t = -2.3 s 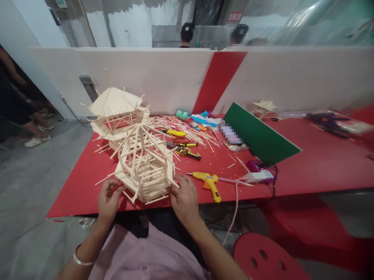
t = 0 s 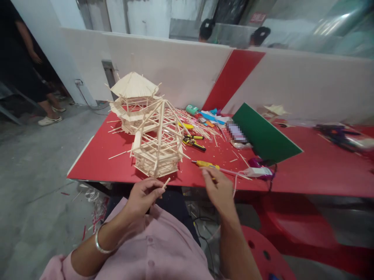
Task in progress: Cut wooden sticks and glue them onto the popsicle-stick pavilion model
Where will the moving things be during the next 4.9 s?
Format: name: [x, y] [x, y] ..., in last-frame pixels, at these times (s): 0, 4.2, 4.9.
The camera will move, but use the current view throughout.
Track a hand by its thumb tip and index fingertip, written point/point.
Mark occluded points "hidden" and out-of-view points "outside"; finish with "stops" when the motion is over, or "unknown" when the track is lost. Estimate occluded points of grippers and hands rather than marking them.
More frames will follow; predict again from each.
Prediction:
black and yellow snips: [193, 142] [214, 159] [169, 195]
short wooden stick: [165, 184] [128, 153] [127, 152]
left hand: [168, 189]/[164, 189] [124, 153]/[128, 155] [123, 153]/[127, 155]
right hand: [204, 171]/[199, 171] [208, 178]/[206, 180] [176, 224]/[157, 198]

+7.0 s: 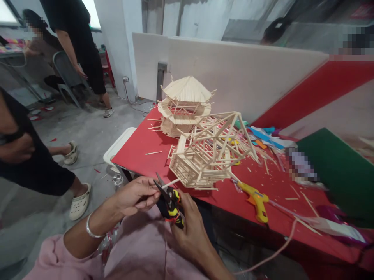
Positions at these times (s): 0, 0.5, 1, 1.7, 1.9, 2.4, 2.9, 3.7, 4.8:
black and yellow snips: [171, 201] [178, 207] [306, 232] [318, 223] [327, 223] [328, 222] [314, 208] [265, 179] [265, 179]
short wooden stick: [168, 184] [171, 182] [259, 212] [286, 188] [283, 187] [285, 189] [281, 193] [230, 201] [167, 146]
left hand: [162, 191]/[157, 197] [169, 184]/[163, 194] [249, 202]/[253, 231] [301, 198]/[281, 202] [292, 195]/[280, 200] [298, 192]/[285, 198] [296, 195]/[279, 205] [226, 194]/[235, 197] [171, 146]/[166, 151]
right hand: [173, 218]/[172, 190] [180, 221]/[180, 196] [334, 248]/[333, 224] [341, 252]/[307, 210] [347, 251]/[305, 207] [350, 250]/[304, 216] [326, 230]/[299, 214] [262, 205]/[264, 210] [231, 190]/[232, 190]

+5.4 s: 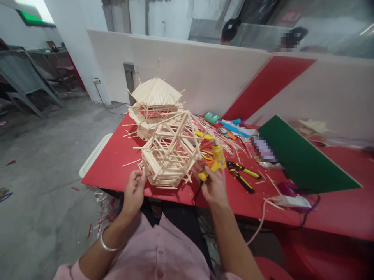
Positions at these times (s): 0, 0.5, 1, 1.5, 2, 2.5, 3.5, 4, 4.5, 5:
yellow hot glue gun: [216, 162] [261, 209] [337, 218] [236, 196] [192, 177] [190, 175] [191, 177] [188, 183] [214, 176] [236, 184]
short wooden stick: [143, 170] [216, 234] [225, 164] [169, 194] [149, 176] [151, 176] [150, 178] [150, 178] [153, 177] [157, 176]
left hand: [145, 173]/[144, 176] [208, 229]/[207, 236] [225, 165]/[224, 168] [170, 196]/[171, 199] [146, 180]/[151, 179] [146, 181]/[152, 179] [145, 183]/[151, 180] [146, 183]/[151, 181] [147, 183]/[153, 181] [153, 181]/[158, 180]
right hand: [204, 167]/[209, 166] [243, 218]/[247, 222] [308, 221]/[308, 217] [212, 202]/[229, 212] [190, 184]/[197, 188] [189, 181]/[195, 186] [189, 184]/[196, 192] [189, 188]/[194, 197] [198, 184]/[210, 189] [230, 188]/[231, 197]

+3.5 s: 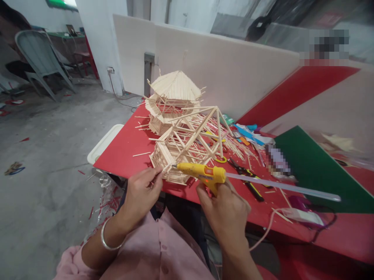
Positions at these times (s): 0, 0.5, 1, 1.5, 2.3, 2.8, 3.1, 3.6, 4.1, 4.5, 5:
yellow hot glue gun: [206, 173] [203, 179] [231, 176] [246, 189] stops
left hand: [161, 173]/[166, 171] [162, 173]/[167, 172] [163, 174]/[168, 172] [169, 172]/[173, 172] [167, 174]/[168, 172] stops
right hand: [204, 181]/[209, 189] [205, 184]/[207, 194] [215, 181]/[224, 188] [240, 191]/[239, 200] [180, 186]/[175, 167] [175, 184]/[169, 165] [175, 185]/[169, 165] [175, 184]/[171, 163] [177, 186]/[174, 163] [176, 185]/[172, 162] [175, 185]/[171, 162]

